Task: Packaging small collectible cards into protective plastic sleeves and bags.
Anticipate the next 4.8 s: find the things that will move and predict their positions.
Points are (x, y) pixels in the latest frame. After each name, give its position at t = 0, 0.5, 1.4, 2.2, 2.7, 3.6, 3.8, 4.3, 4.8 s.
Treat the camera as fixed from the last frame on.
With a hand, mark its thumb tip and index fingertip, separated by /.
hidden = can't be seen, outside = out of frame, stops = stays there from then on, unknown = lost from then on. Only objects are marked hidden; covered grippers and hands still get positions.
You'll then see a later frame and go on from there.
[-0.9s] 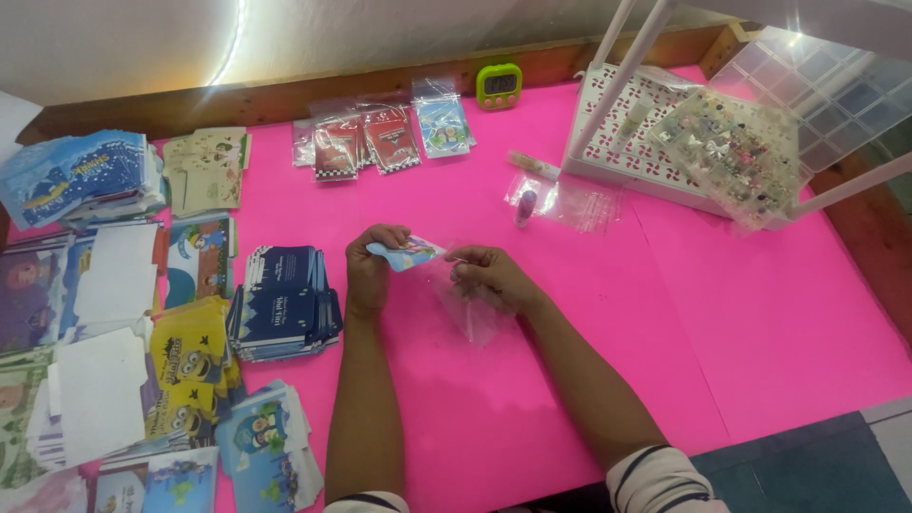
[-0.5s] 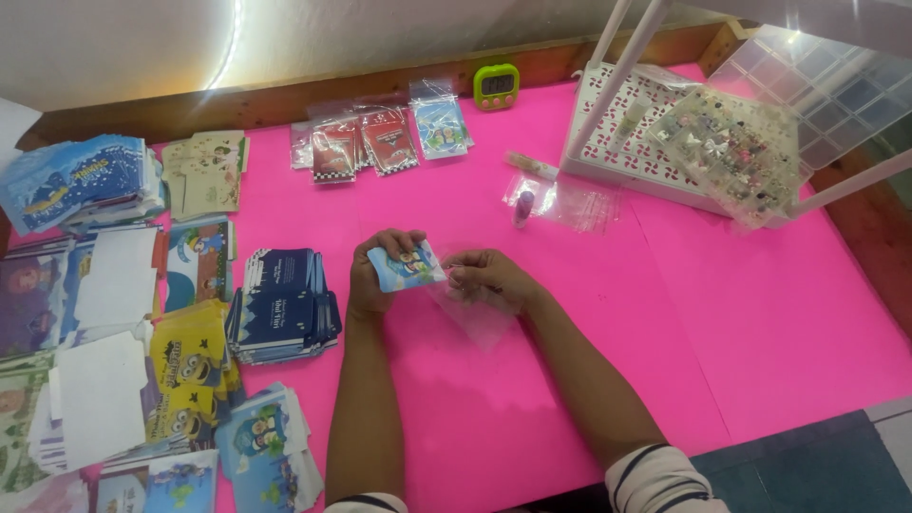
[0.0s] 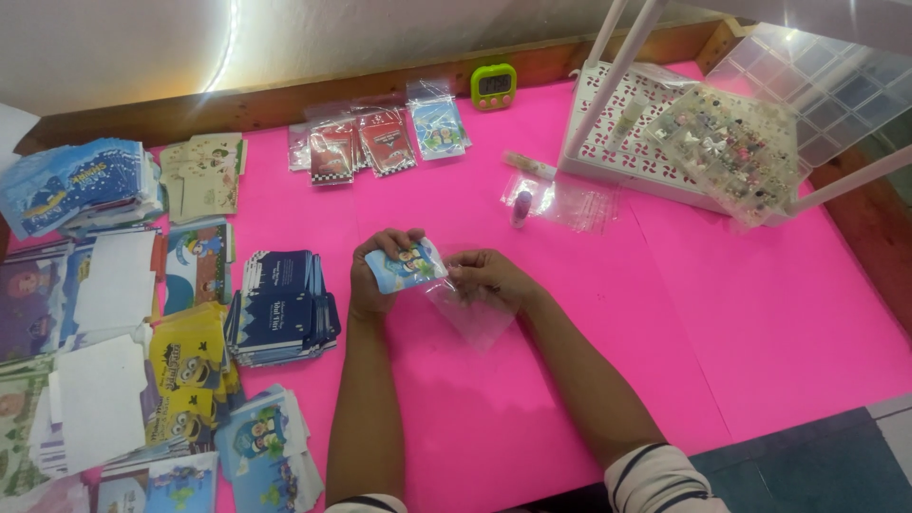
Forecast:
light blue cartoon card: (406, 266) (426, 241) (425, 254) (433, 264) (450, 248) (455, 265) (462, 273) (470, 291) (469, 292)
small clear plastic bag: (470, 306) (460, 291) (466, 291) (476, 292) (468, 295) (462, 288) stops
left hand: (400, 251)/(392, 261) (366, 225)/(389, 204) (409, 242)/(407, 211) (420, 248)/(424, 220) (421, 239)/(422, 222) (427, 251)/(434, 237) (433, 245)/(437, 246) (454, 271)/(456, 256) (454, 271)/(456, 259)
right hand: (452, 273)/(443, 264) (454, 254)/(462, 217) (449, 259)/(448, 241) (452, 262)/(447, 247) (453, 265)/(451, 232) (456, 267)/(455, 224) (457, 265)/(458, 221) (460, 259)/(461, 224) (460, 254)/(465, 222)

